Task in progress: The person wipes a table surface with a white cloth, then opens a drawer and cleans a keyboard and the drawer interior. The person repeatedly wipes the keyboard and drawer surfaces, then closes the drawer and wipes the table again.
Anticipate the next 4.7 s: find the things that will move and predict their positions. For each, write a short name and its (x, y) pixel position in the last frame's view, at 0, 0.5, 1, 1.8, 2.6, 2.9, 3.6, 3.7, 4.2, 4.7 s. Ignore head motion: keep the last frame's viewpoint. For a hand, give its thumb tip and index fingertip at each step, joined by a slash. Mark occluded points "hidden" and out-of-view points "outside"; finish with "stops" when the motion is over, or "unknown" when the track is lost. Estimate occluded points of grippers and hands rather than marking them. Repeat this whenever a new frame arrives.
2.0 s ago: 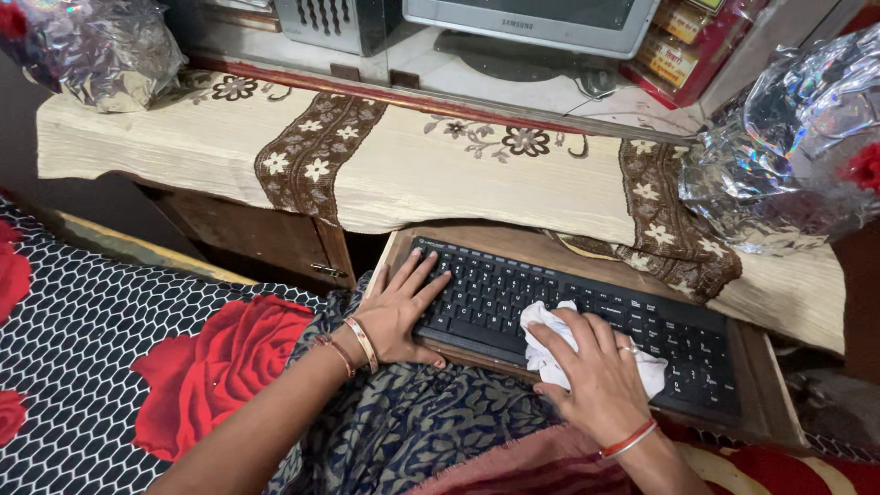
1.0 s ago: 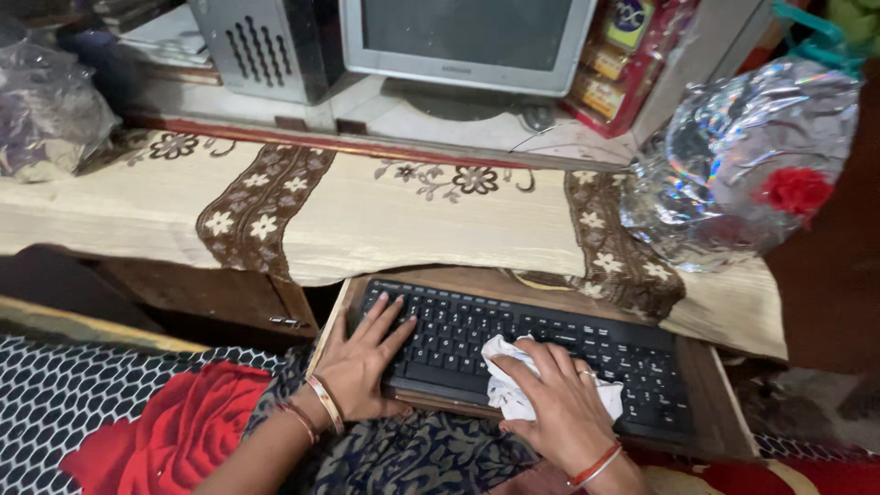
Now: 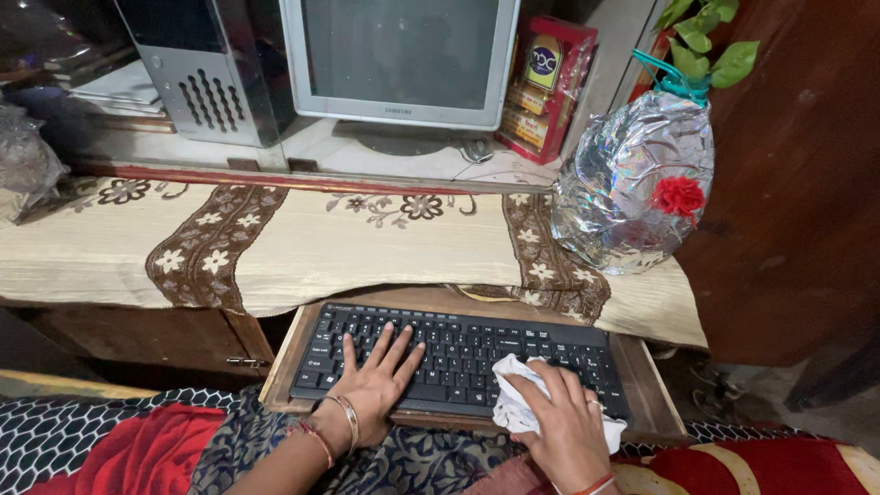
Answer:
white cleaning cloth: (539, 401) (537, 396) (549, 355) (527, 309) (509, 285) (516, 290) (507, 319) (507, 330) (492, 371) (496, 351)
black keyboard: (461, 363) (457, 358) (457, 339) (472, 337) (472, 337) (472, 337) (472, 337) (472, 337) (480, 335) (473, 325)
wooden keyboard drawer: (470, 364) (467, 360) (467, 346) (479, 344) (479, 344) (479, 344) (479, 344) (479, 344) (488, 339) (482, 331)
cream and brown floral table runner: (364, 245) (364, 245) (364, 245) (361, 244) (359, 233) (352, 230) (361, 238) stops
left hand: (376, 422)/(419, 342) (377, 421)/(418, 338) (393, 386)/(428, 322) (386, 281)/(381, 265) (350, 255)/(341, 239) (301, 244)/(292, 239) (285, 290)/(276, 290) (300, 297)/(288, 295) (382, 391)/(385, 312) (388, 365)/(387, 299)
right hand: (519, 438)/(507, 370) (516, 433)/(512, 368) (529, 368)/(538, 325) (537, 270)/(525, 271) (515, 237)/(487, 243) (516, 239)/(490, 253) (501, 268)/(488, 281) (495, 281)/(490, 284) (486, 389)/(455, 342) (491, 366)/(467, 332)

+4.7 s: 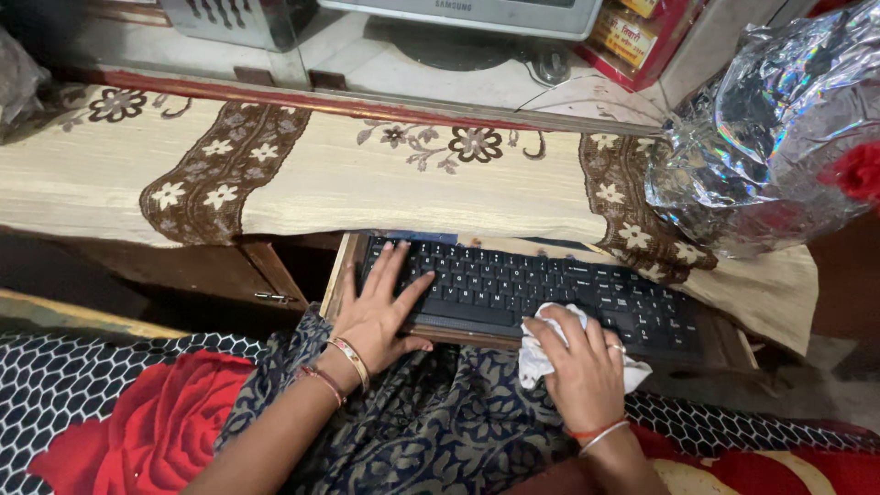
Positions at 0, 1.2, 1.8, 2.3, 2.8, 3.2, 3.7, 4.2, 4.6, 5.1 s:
white cleaning cloth: (567, 349) (691, 325) (652, 317) (576, 294) (503, 271) (447, 254) (434, 243) (470, 250) (534, 246) (544, 243)
black keyboard: (525, 297) (511, 283) (507, 283) (515, 271) hidden hidden hidden hidden hidden hidden
wooden keyboard drawer: (536, 305) (522, 293) (514, 285) (510, 266) (469, 248) (425, 244) (407, 233) (421, 232) (453, 244) (453, 244)
left hand: (429, 352)/(430, 272) (519, 330)/(551, 250) (523, 322)/(556, 254) (533, 262)/(560, 244) (490, 261)/(511, 236) (392, 249)/(407, 214) (385, 242)/(400, 211) (396, 244)/(370, 202) (320, 213)/(302, 212) (293, 194)/(297, 196)
right hand: (556, 365)/(530, 322) (703, 278)/(718, 255) (645, 332)/(660, 274) unknown

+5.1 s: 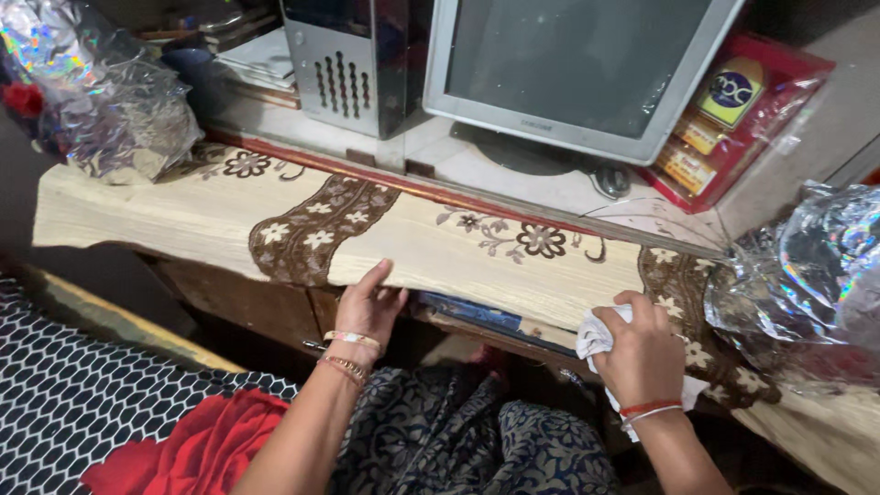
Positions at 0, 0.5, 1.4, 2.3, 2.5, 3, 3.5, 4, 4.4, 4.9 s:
white cleaning cloth: (609, 346) (590, 347) (625, 377) (554, 270) (557, 273) (559, 273) (516, 249) (501, 282) stops
cream and brown floral table runner: (461, 258) (455, 272) (464, 288) (449, 267) (448, 260) (419, 268) stops
left hand: (386, 263)/(387, 265) (383, 272)/(384, 270) (353, 310)/(363, 314) (460, 268)/(446, 233) (466, 254)/(452, 218) (467, 248)/(453, 215) (464, 274)/(449, 232) (424, 262)/(393, 189) (361, 193)/(309, 108) (213, 102)/outside
right hand: (603, 350)/(596, 316) (573, 362)/(580, 307) (613, 374)/(608, 346) (515, 263)/(540, 225) (520, 251)/(538, 228) (519, 254)/(539, 232) (488, 254)/(491, 210) (455, 239)/(467, 196) (401, 180)/(421, 104) (284, 79)/outside

